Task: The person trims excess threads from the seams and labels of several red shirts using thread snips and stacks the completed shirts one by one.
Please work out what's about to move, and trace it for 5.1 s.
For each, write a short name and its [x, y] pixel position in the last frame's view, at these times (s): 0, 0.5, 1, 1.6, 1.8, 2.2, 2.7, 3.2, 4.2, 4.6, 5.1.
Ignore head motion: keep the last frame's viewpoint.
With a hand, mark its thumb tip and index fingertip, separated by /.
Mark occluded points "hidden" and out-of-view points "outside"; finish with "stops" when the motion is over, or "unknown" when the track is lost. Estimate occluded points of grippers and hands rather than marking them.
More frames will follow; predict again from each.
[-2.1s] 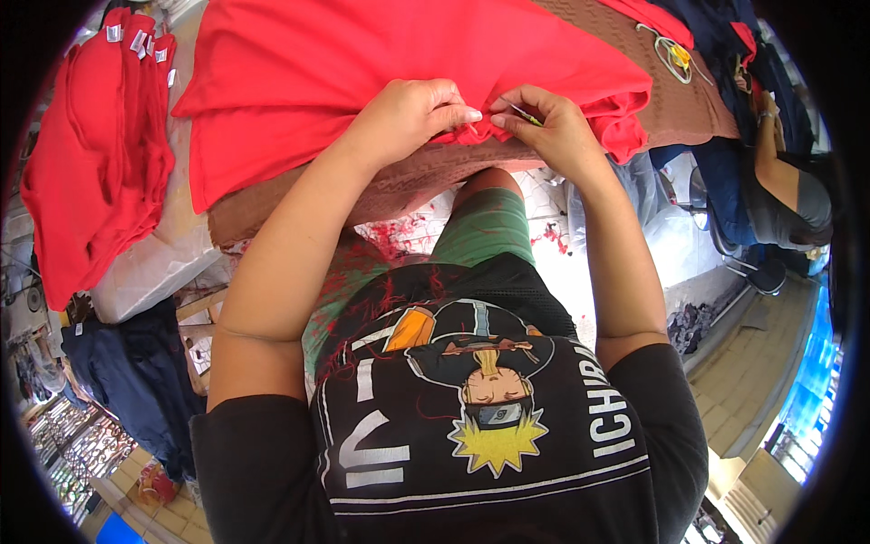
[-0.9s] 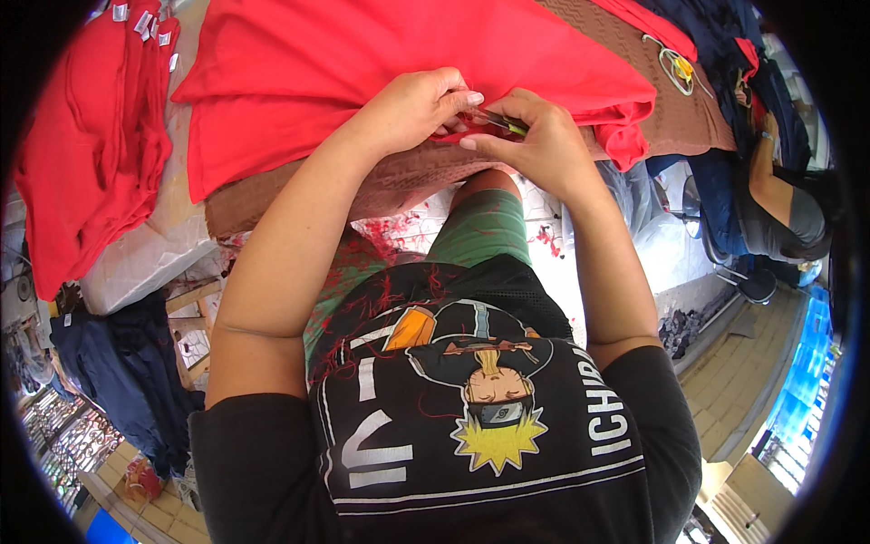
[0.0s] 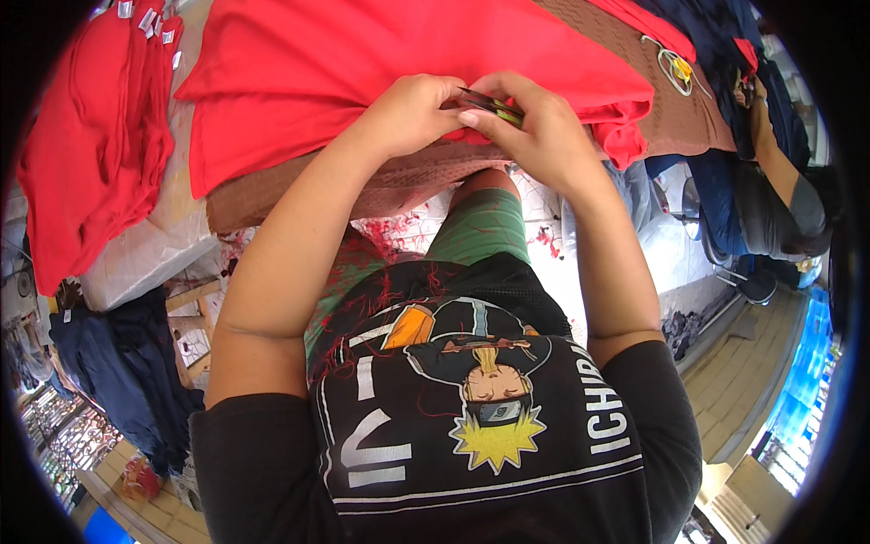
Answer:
red T-shirt: [387, 54] [385, 57] [389, 56] [412, 69] [412, 69] [387, 68] [399, 78] [422, 76] [380, 54] [342, 35] [370, 49]
thread snips with white strap: [495, 107] [512, 126] [513, 125] [569, 105] [542, 94] [481, 104] [449, 152] [538, 93] [508, 118] [577, 73] [550, 80]
left hand: [475, 119]/[473, 112] [481, 112]/[471, 116] [481, 113]/[468, 118] [354, 148]/[339, 154] [365, 137]/[350, 129] [409, 135]/[400, 116] [398, 176]/[400, 163] [371, 116]/[383, 135] [469, 150]/[443, 126] [441, 98]/[456, 70] [445, 125]/[457, 98]
right hand: [478, 113]/[490, 103] [498, 135]/[503, 120] [498, 132]/[505, 118] [541, 111]/[547, 97] [516, 105]/[522, 81] [462, 115]/[462, 97] [455, 158]/[450, 140] [519, 99]/[513, 88] [511, 126]/[506, 101] [523, 67]/[530, 63] [504, 77]/[512, 52]

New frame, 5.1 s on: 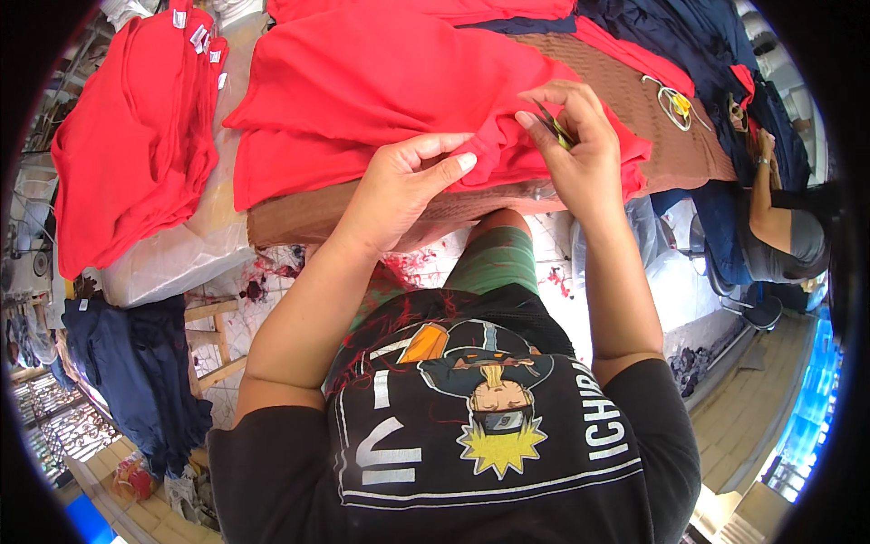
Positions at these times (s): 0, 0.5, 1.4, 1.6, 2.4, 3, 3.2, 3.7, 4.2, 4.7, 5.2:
red T-shirt: [408, 95] [417, 88] [422, 91] [423, 89] [407, 97] [407, 97] [382, 101] [365, 100] [457, 115] [461, 112] [453, 88]
thread snips with white strap: [555, 126] [562, 169] [532, 162] [528, 149] [497, 152] [613, 131] [585, 122] [550, 95] [605, 103] [650, 114] [660, 146]
left hand: [469, 165]/[478, 142] [467, 149]/[477, 124] [479, 168]/[482, 144] [459, 141]/[449, 131] [445, 192]/[439, 183] [174, 105]/[164, 84] [291, 91]/[271, 83] [193, 201]/[190, 185] [437, 209]/[418, 172] [476, 197]/[478, 170] [306, 36]/[298, 22]
right hand: [517, 124]/[524, 103] [513, 164]/[517, 153] [495, 159]/[500, 141] [509, 154]/[518, 124] [511, 167]/[510, 147] [602, 135]/[607, 108] [577, 130]/[581, 102] [543, 105]/[543, 80] [670, 488]/[641, 500] [626, 113]/[618, 112] [646, 137]/[639, 131]

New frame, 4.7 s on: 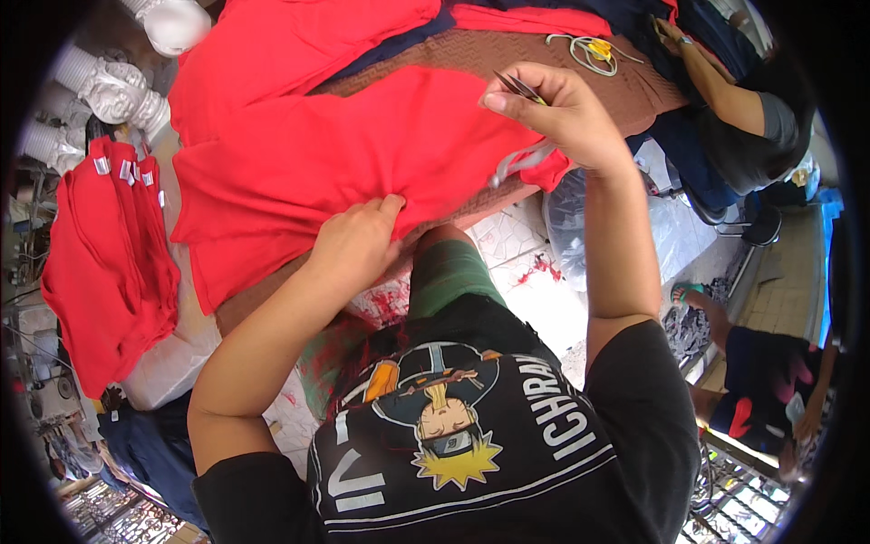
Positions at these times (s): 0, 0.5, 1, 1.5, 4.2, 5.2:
red T-shirt: [360, 160] [342, 141] [330, 154] [235, 99] [92, 277] [92, 277]
thread snips with white strap: [522, 91] [574, 108] hidden hidden [311, 201] [415, 152]
left hand: [394, 241]/[389, 213] [193, 162]/[185, 148] [178, 162]/[181, 158] [72, 187]/[122, 146] [55, 303]/[51, 302] [180, 103]/[180, 110]
right hand: [491, 106]/[487, 105] [555, 106]/[547, 101] [603, 110]/[589, 104] outside [307, 212]/[306, 201] [403, 152]/[402, 143]

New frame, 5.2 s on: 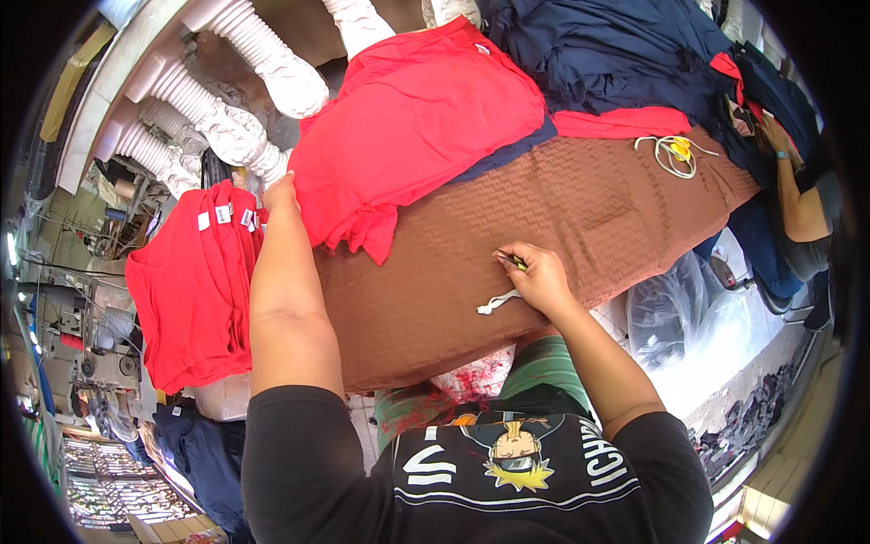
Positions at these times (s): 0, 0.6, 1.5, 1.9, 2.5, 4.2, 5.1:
red T-shirt: [415, 122] [371, 135] [432, 232] [430, 300] [448, 224] [166, 251] [448, 253]
thread snips with white strap: [515, 261] [518, 252] [573, 258] [629, 261] [657, 199] hidden [643, 267]
left hand: [294, 166]/[293, 172] [245, 125]/[251, 121] [407, 285]/[387, 271] [331, 227]/[311, 200] [380, 343]/[384, 320] [42, 292]/[45, 259] [531, 338]/[535, 312]
right hand: [505, 260]/[505, 251] [502, 247]/[501, 245] [550, 267]/[550, 254] [617, 277]/[608, 266] [618, 205]/[616, 208] unknown

